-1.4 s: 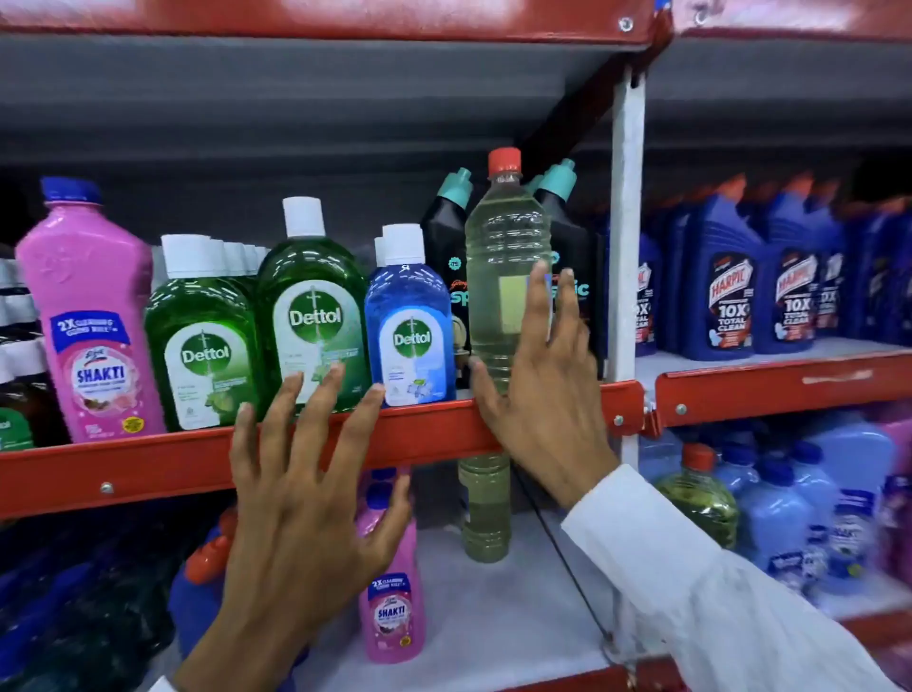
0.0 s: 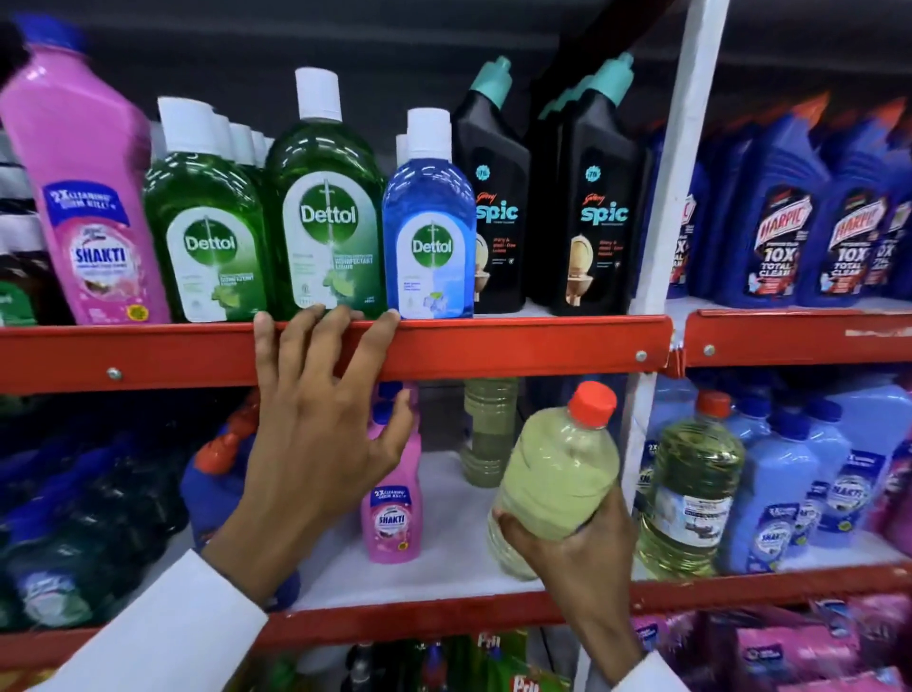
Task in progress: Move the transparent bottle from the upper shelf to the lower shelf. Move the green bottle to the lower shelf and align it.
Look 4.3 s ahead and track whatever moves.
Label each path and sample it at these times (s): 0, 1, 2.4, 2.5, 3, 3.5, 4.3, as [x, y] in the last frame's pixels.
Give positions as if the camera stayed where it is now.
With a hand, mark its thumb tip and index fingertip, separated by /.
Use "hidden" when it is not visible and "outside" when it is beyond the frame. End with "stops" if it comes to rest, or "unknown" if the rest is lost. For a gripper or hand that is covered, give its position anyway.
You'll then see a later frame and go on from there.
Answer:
transparent ribbed bottle with red cap: [553, 482] [501, 436] stops
yellow-green bottle with red cap and white label: [691, 489] [691, 489] [741, 475] [736, 479] [528, 471] [523, 484] [522, 491]
left hand: [400, 390]/[380, 315] [380, 385]/[379, 314] [388, 380]/[377, 317] [388, 381]/[378, 319] [393, 384]/[382, 318] [391, 383]/[382, 316] [158, 414]/[110, 335]
right hand: [495, 521]/[565, 451] [460, 478]/[534, 433] [658, 482]/[767, 476] [636, 486]/[757, 471] [482, 504]/[551, 458] [478, 512]/[547, 467] [88, 269]/[96, 137]

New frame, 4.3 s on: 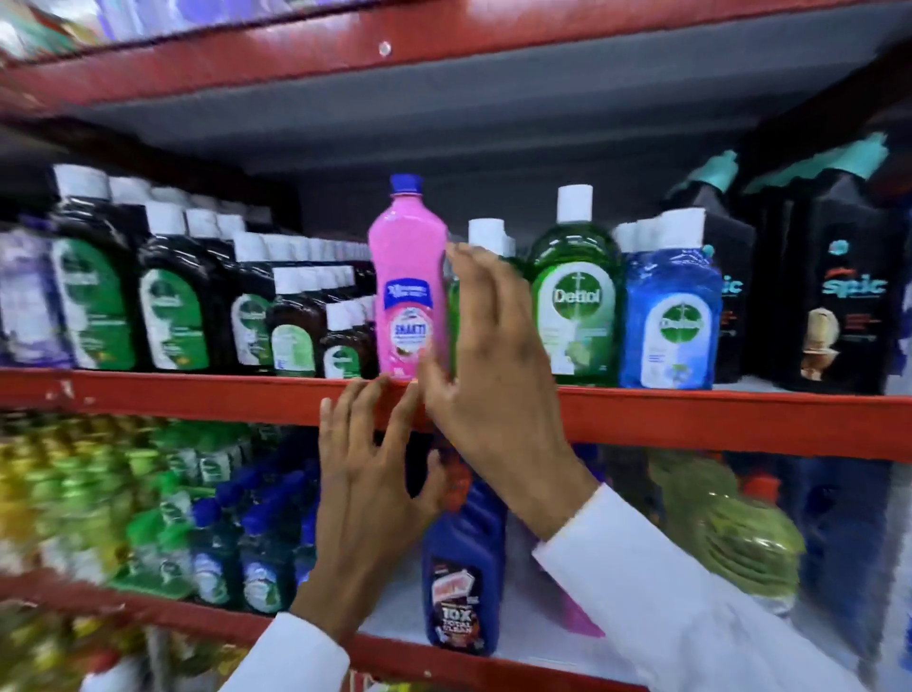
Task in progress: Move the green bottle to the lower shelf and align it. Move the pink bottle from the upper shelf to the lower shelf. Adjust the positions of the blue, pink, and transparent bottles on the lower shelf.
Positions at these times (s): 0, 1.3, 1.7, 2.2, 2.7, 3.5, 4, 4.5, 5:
yellow-green bottle with red cap and white label: [747, 556] [747, 556] [747, 556] [747, 556] [747, 556] [747, 556] [747, 556] [747, 556] [900, 599]
pink Shakti bottle with blue cap: [408, 282] [583, 471] [600, 567] [588, 577] stops
left hand: [433, 454]/[411, 389] [435, 446]/[408, 377] [441, 440]/[409, 379] [442, 444]/[410, 378] [428, 607]/[409, 550] [451, 623]/[427, 570] [590, 645]/[569, 609] [593, 652]/[570, 603] [761, 686]/[711, 605]
right hand: [438, 345]/[462, 256] [528, 471]/[587, 342] [571, 551]/[611, 480] [554, 568]/[594, 495] [513, 627]/[501, 579] [516, 658]/[505, 611] [630, 666]/[626, 618] [624, 657]/[616, 619] outside/[781, 618]

